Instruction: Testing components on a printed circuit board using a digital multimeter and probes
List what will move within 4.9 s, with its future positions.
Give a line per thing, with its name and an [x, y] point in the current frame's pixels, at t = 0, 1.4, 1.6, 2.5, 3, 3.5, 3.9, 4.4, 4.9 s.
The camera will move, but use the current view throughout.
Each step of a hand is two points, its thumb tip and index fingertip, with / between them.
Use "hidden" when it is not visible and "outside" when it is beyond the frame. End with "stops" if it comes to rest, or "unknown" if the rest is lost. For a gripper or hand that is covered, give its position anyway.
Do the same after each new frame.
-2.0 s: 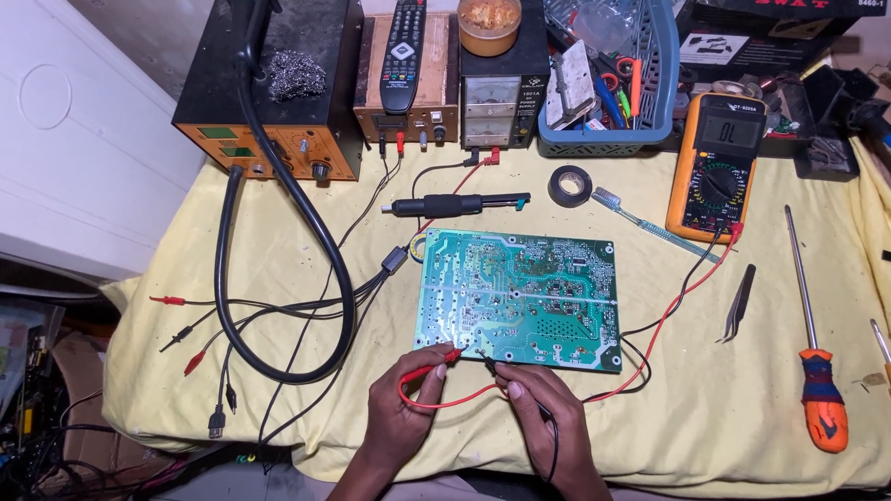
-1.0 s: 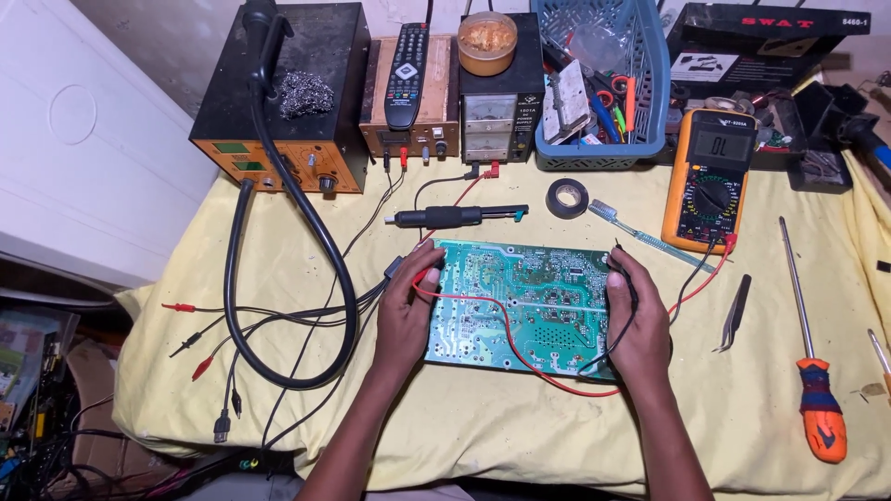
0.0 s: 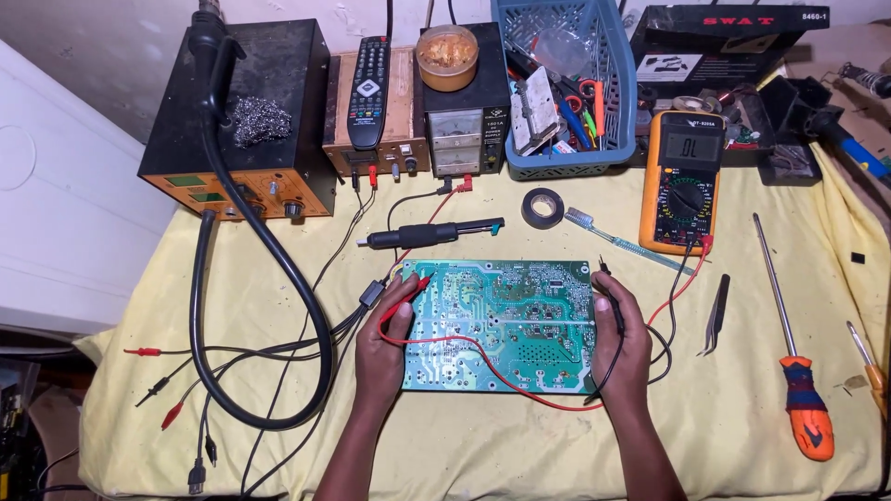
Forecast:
printed circuit board: [498, 326] [500, 326] [500, 329] [502, 337] [502, 337] [502, 337] [501, 335] [501, 339] [541, 347]
red multimeter probe: [414, 291] [413, 293] [414, 294] [475, 349] [614, 358] [657, 333] [619, 321] [614, 317] [697, 290]
black multimeter probe: [608, 288] [618, 295] [621, 295] [610, 311] [619, 318] [653, 308] [626, 314] [622, 316] [659, 301]
left hand: [409, 304]/[414, 278] [406, 304]/[413, 282] [406, 307]/[412, 284] [489, 349]/[501, 315] [586, 392]/[596, 362] [381, 332]/[401, 310] [397, 338]/[411, 308] [395, 350]/[413, 308] [417, 361]/[426, 323]
right hand: [605, 300]/[602, 271] [609, 306]/[607, 285] [619, 304]/[618, 277] [595, 330]/[588, 305] [601, 343]/[593, 332] [633, 318]/[626, 306] [611, 324]/[602, 309] [605, 322]/[596, 306] [654, 303]/[640, 301]

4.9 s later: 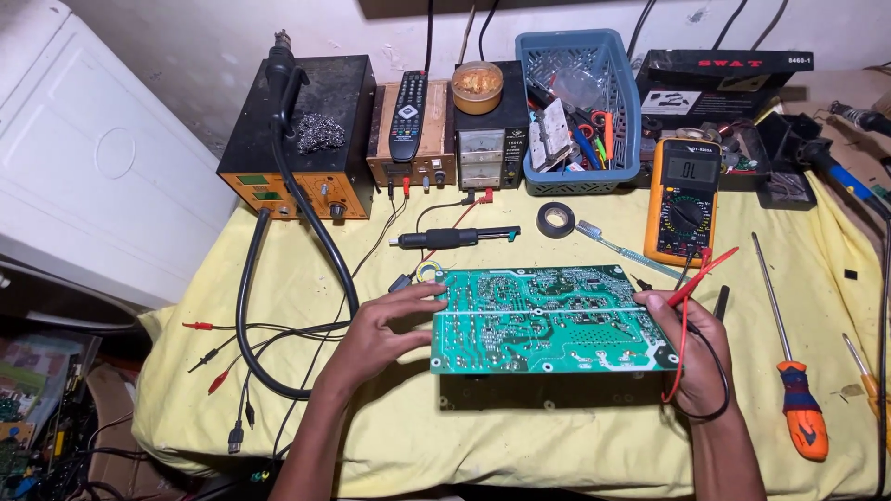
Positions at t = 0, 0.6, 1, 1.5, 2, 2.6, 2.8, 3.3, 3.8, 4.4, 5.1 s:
printed circuit board: [546, 321] [533, 295] [513, 313] [506, 313] stops
red multimeter probe: [688, 287] [686, 257] [615, 274] [594, 286] [591, 285] [582, 329] [536, 372] [454, 294] [469, 276] stops
black multimeter probe: [654, 296] [636, 300] [626, 303] [612, 294] [611, 291] [588, 304] [550, 330] [568, 305] [541, 296] stops
left hand: [437, 337]/[447, 303] [430, 276]/[436, 285] [436, 290]/[435, 308] [437, 292]/[432, 298] [437, 290]/[428, 292] [461, 323]/[454, 296] [530, 382]/[535, 347] [453, 305]/[461, 289] [466, 276]/[476, 268] stops
right hand: [649, 297]/[638, 297] [650, 274]/[646, 297] [601, 288]/[603, 312] [593, 299]/[594, 310] [591, 298]/[594, 309] [573, 329]/[563, 312] [537, 372]/[531, 337] [564, 317]/[555, 286] [527, 292]/[522, 294] stops

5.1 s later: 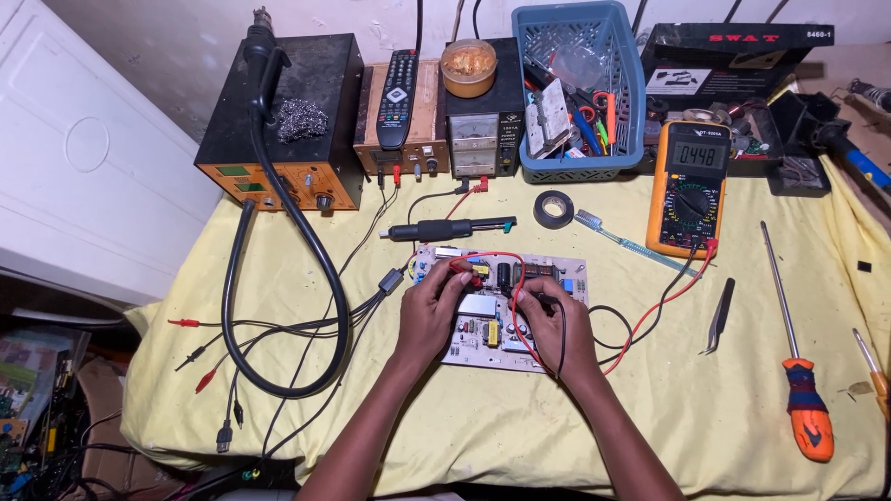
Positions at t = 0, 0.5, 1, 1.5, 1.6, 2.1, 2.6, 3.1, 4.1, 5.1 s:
red multimeter probe: [466, 273] [467, 273] [466, 273] [465, 274] [465, 274] [477, 284] [556, 379] [629, 280] [600, 293] [652, 296]
black multimeter probe: [536, 295] [537, 296] [537, 295] [536, 296] [536, 296] [543, 301] [540, 329] [646, 312] [635, 314] [704, 311]
left hand: [462, 273]/[472, 265] [462, 273]/[472, 266] [460, 273]/[472, 266] [460, 274]/[472, 266] [461, 273]/[471, 266] [467, 285]/[478, 267] [555, 381]/[569, 365] [466, 305]/[457, 270] [448, 285]/[426, 294] [436, 300]/[423, 289]
right hand: [521, 290]/[515, 291] [520, 291]/[514, 292] [521, 292]/[514, 293] [522, 291]/[514, 294] [522, 292]/[514, 294] [532, 297]/[521, 292] [537, 382]/[533, 337] [626, 312]/[623, 305] [615, 317]/[615, 307] [679, 317]/[687, 301]

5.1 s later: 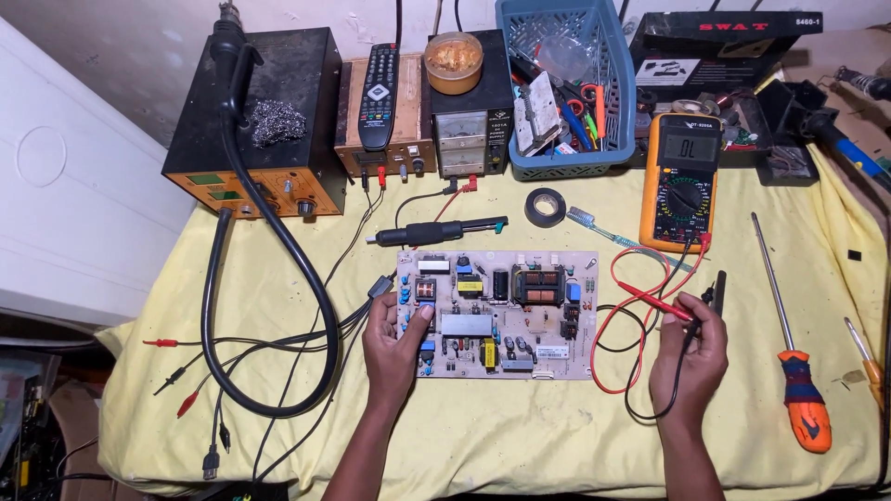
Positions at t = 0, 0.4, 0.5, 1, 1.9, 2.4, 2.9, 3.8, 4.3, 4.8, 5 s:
printed circuit board: [497, 315] [499, 318] [501, 319] [503, 330] [505, 336] [500, 318] [499, 327] [496, 322] [499, 320] [508, 322] [516, 318]
red multimeter probe: [649, 299] [629, 302] stops
black multimeter probe: [699, 310] [693, 311] [692, 311] [682, 309] [641, 319] [657, 311] stops
left hand: [427, 310]/[413, 299] [417, 312]/[407, 307] [415, 314]/[407, 310] [415, 327]/[403, 325] [393, 324]/[397, 335] [405, 298]/[409, 313] [397, 295]/[403, 306] [392, 283]/[409, 285] [392, 286]/[410, 283] [397, 290]/[410, 294] [402, 294]/[410, 299]
right hand: [674, 316]/[681, 299] [679, 318]/[683, 293] [679, 321]/[685, 293] [675, 329]/[664, 294] [658, 326]/[655, 295] [595, 307]/[579, 296] [587, 311]/[589, 282] [588, 308]/[592, 277] [590, 301]/[591, 273] [603, 300]/[611, 261] [610, 301]/[624, 254]

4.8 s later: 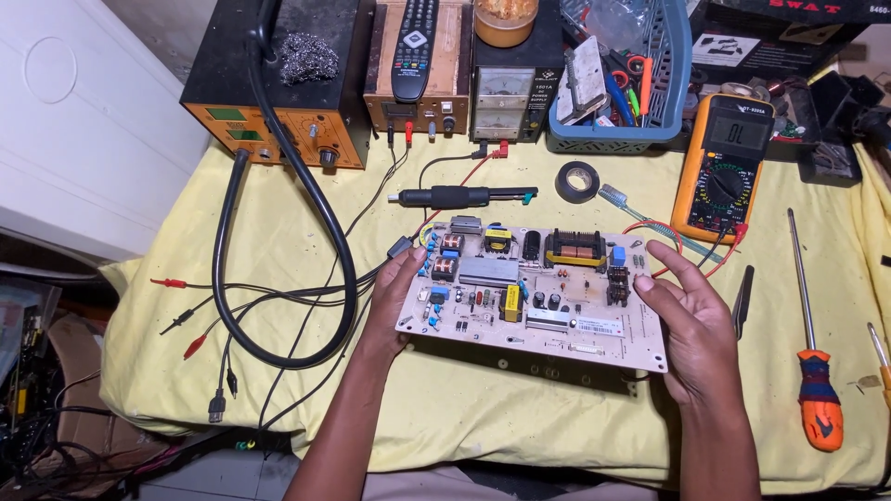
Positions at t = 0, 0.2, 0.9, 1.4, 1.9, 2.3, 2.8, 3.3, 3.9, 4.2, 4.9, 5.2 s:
printed circuit board: [532, 295] [541, 292] [562, 266] [547, 260] [542, 259] [550, 268] [552, 286] [539, 291] [520, 293] [520, 296] [515, 301] [515, 302]
left hand: [422, 251]/[433, 257] [427, 255]/[433, 262] [430, 241]/[422, 217] [445, 252]/[429, 210] [439, 262]/[413, 220] [437, 273]/[422, 235] [425, 291]/[431, 253] [424, 282]/[422, 254] [428, 305]/[426, 270] [424, 314]/[433, 283] [395, 337]/[434, 292] [404, 325]/[437, 292]
right hand: [641, 280]/[650, 242] [650, 281]/[667, 235] [685, 299]/[713, 258] [657, 283]/[665, 252] [653, 292]/[665, 267] [663, 301]/[667, 288] [669, 316]/[679, 298] [666, 335]/[663, 321] [636, 333]/[620, 323] [631, 334]/[614, 326] [622, 332]/[601, 323] [625, 331]/[601, 323]

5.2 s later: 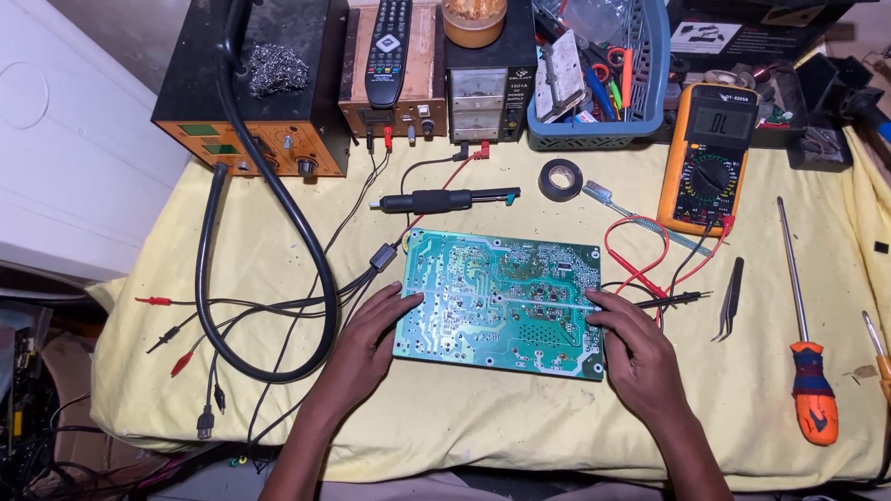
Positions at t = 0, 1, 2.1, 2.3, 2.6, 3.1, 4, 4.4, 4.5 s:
black multimeter probe: [671, 299] [671, 299] [671, 299] [671, 299] [671, 299] [671, 299] [759, 305] [589, 287] [555, 282]
left hand: [389, 331]/[420, 297] [410, 322]/[412, 284] [443, 342]/[415, 277] stops
right hand: [611, 328]/[587, 322] [550, 349]/[550, 319] [475, 332]/[479, 290] [498, 316]/[497, 283] [711, 276]/[714, 265] [726, 295]/[735, 296] [757, 316]/[763, 313] [602, 298]/[597, 284] [566, 293]/[558, 276]

